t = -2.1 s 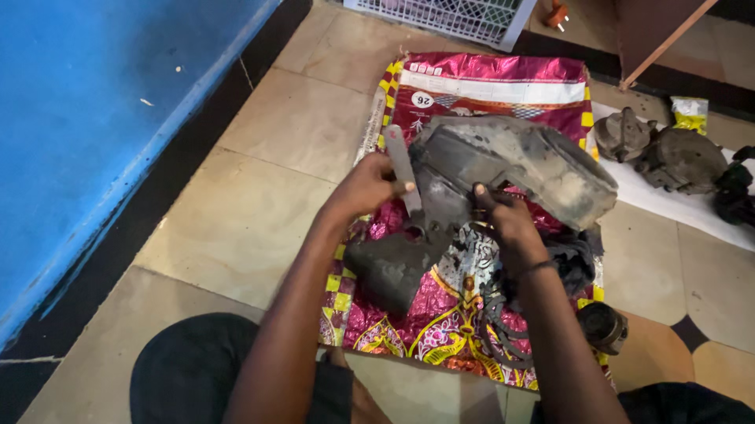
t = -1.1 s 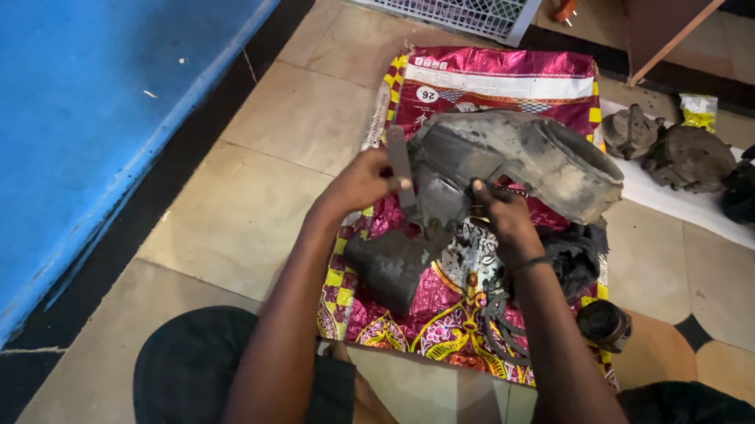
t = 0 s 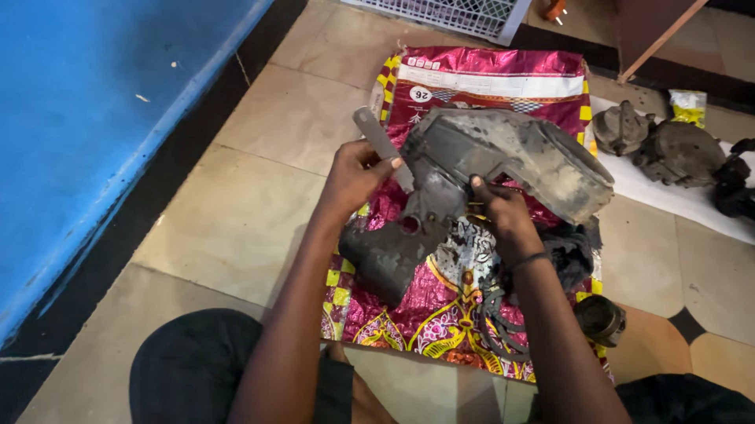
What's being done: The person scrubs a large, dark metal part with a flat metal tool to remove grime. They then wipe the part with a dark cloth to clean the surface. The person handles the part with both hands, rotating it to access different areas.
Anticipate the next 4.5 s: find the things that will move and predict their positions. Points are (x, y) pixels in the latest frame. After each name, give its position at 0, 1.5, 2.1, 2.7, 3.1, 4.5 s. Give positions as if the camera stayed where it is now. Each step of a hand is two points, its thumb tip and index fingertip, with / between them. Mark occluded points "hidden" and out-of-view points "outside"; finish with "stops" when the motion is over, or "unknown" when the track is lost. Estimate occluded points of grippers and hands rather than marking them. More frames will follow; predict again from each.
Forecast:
flat metal scraper: (385, 150) (423, 180) (372, 162) (393, 178) (409, 213) (394, 199)
left hand: (397, 162)/(396, 161) (428, 199)/(425, 188) (385, 178)/(383, 177) (411, 192)/(408, 193) (419, 210)/(414, 196) (413, 214)/(405, 208)
right hand: (476, 180)/(467, 191) (473, 178)/(464, 186) (479, 181)/(467, 187) (469, 178)/(460, 186) (470, 178)/(461, 182) (461, 175)/(457, 178)

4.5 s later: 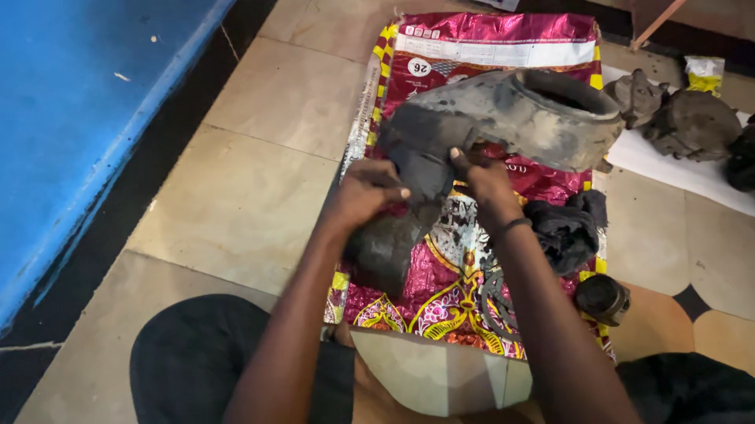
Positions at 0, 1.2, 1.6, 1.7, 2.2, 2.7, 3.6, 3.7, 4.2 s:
large dark grimy engine cover: (465, 121) (472, 123) (504, 111) (504, 111) (504, 111) (504, 111) (493, 101) (488, 101) (477, 102)
flat metal scraper: (385, 181) (418, 198) (430, 199) (432, 198) (451, 199) (452, 205) (433, 206) (424, 201) (389, 177)
dark cloth rag: (566, 230) (566, 230) (566, 230) (543, 246) (514, 247) (512, 248) (515, 231) stops
left hand: (405, 197)/(396, 191) (436, 210)/(428, 205) (449, 206)/(445, 201) (452, 206)/(448, 206) (474, 201)/(469, 207) (477, 211)/(475, 219) (437, 186)/(434, 181) (432, 181)/(429, 183) (412, 172)/(407, 177)
right hand: (455, 153)/(452, 156) (462, 152)/(457, 156) (519, 171)/(528, 170) (542, 218)/(562, 199) (509, 213)/(498, 217) (494, 226)/(495, 210) (457, 138)/(456, 138) (452, 138)/(454, 137) (444, 144)/(440, 139)

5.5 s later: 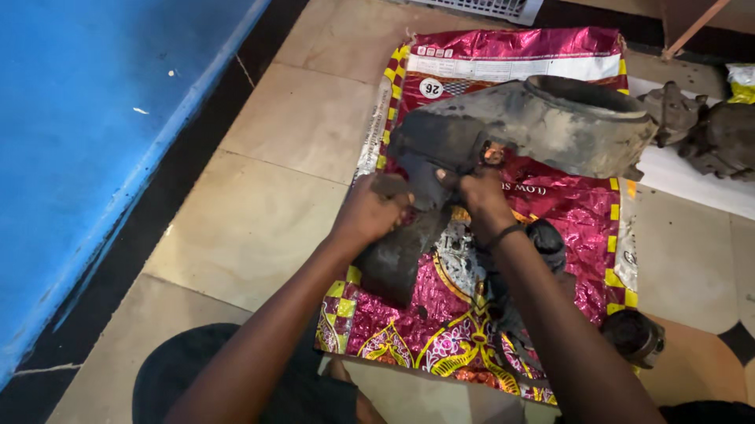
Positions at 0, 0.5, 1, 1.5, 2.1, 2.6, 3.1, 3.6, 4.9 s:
flat metal scraper: (394, 188) (399, 195) (396, 217) (424, 225) (383, 217) (390, 217) (390, 217) (392, 213) (393, 219)
left hand: (408, 199)/(406, 203) (408, 203)/(404, 203) (407, 219)/(408, 216) (442, 225)/(445, 231) (395, 215)/(398, 233) (403, 220)/(404, 241) (401, 223)/(403, 228) (405, 226)/(397, 239) (402, 218)/(398, 217)
right hand: (437, 175)/(440, 155) (436, 175)/(437, 165) (434, 178)/(437, 165) (433, 180)/(432, 177) (431, 182)/(431, 171) (443, 183)/(445, 172) stops

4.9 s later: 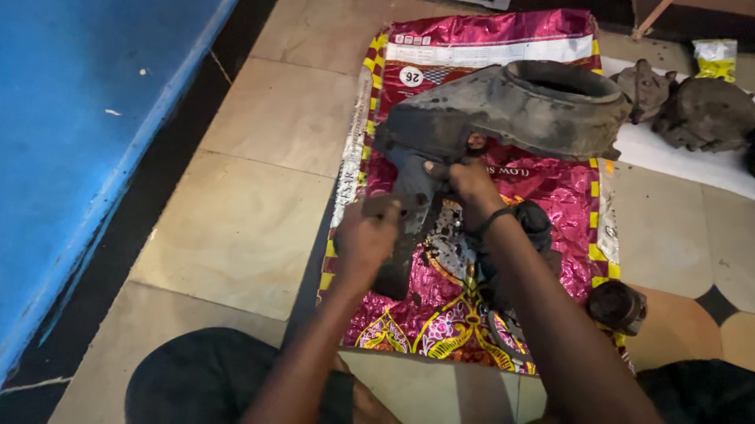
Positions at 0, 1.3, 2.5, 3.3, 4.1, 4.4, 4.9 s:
flat metal scraper: (385, 208) (397, 212) (405, 212) (427, 225) (418, 228) (422, 223) (425, 224)
left hand: (394, 207)/(390, 206) (404, 217)/(405, 206) (411, 210)/(412, 201) (428, 233)/(432, 222) (426, 234)/(425, 224) (419, 237)/(431, 208) (423, 235)/(435, 206)
right hand: (427, 167)/(430, 159) (427, 168)/(430, 163) (426, 170)/(426, 164) (433, 175)/(435, 176) stops

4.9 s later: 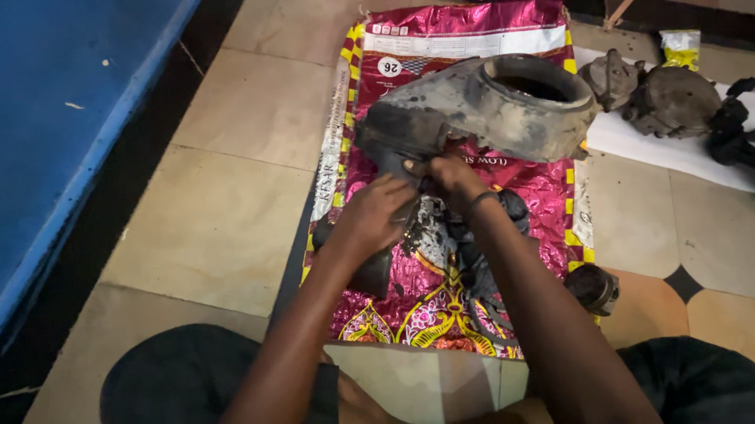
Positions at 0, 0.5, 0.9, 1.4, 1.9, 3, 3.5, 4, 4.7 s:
flat metal scraper: (403, 212) (401, 215) (406, 222) (389, 193) (391, 189) (378, 169) (406, 170) (400, 182) (393, 199)
left hand: (401, 223)/(413, 193) (402, 225)/(419, 200) (399, 242)/(412, 208) (398, 188)/(395, 189) (405, 194)/(402, 199) (394, 178)/(386, 190) (419, 176)/(410, 193) (411, 184)/(409, 184) (405, 216)/(401, 210)
right hand: (407, 164)/(409, 164) (409, 164)/(410, 165) (407, 165)/(407, 164) (407, 165)/(407, 165) (407, 165)/(406, 160) (408, 165)/(405, 164) (422, 169)/(414, 174) (409, 170)/(412, 175) (406, 169)/(408, 171)

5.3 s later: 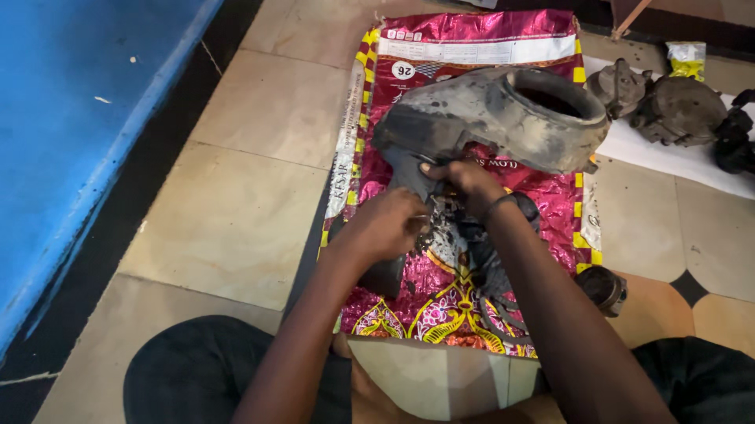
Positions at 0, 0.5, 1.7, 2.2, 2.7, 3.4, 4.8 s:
large dark grimy engine cover: (455, 119) (457, 118) (459, 124) (460, 129) (464, 130) (462, 126) (493, 125)
flat metal scraper: (419, 218) (422, 225) (410, 220) (410, 212) (405, 227) (399, 228) (418, 216)
left hand: (417, 228)/(424, 218) (408, 242)/(415, 234) (425, 227)/(418, 217) (425, 222)/(418, 217) (413, 238)/(411, 232) (389, 240)/(404, 226) (423, 222)/(418, 218)
right hand: (423, 169)/(428, 171) (424, 167)/(428, 168) (427, 174)/(428, 175) (429, 175)/(437, 181) (426, 173)/(432, 181) (428, 171)/(429, 173) (461, 162)/(462, 164)

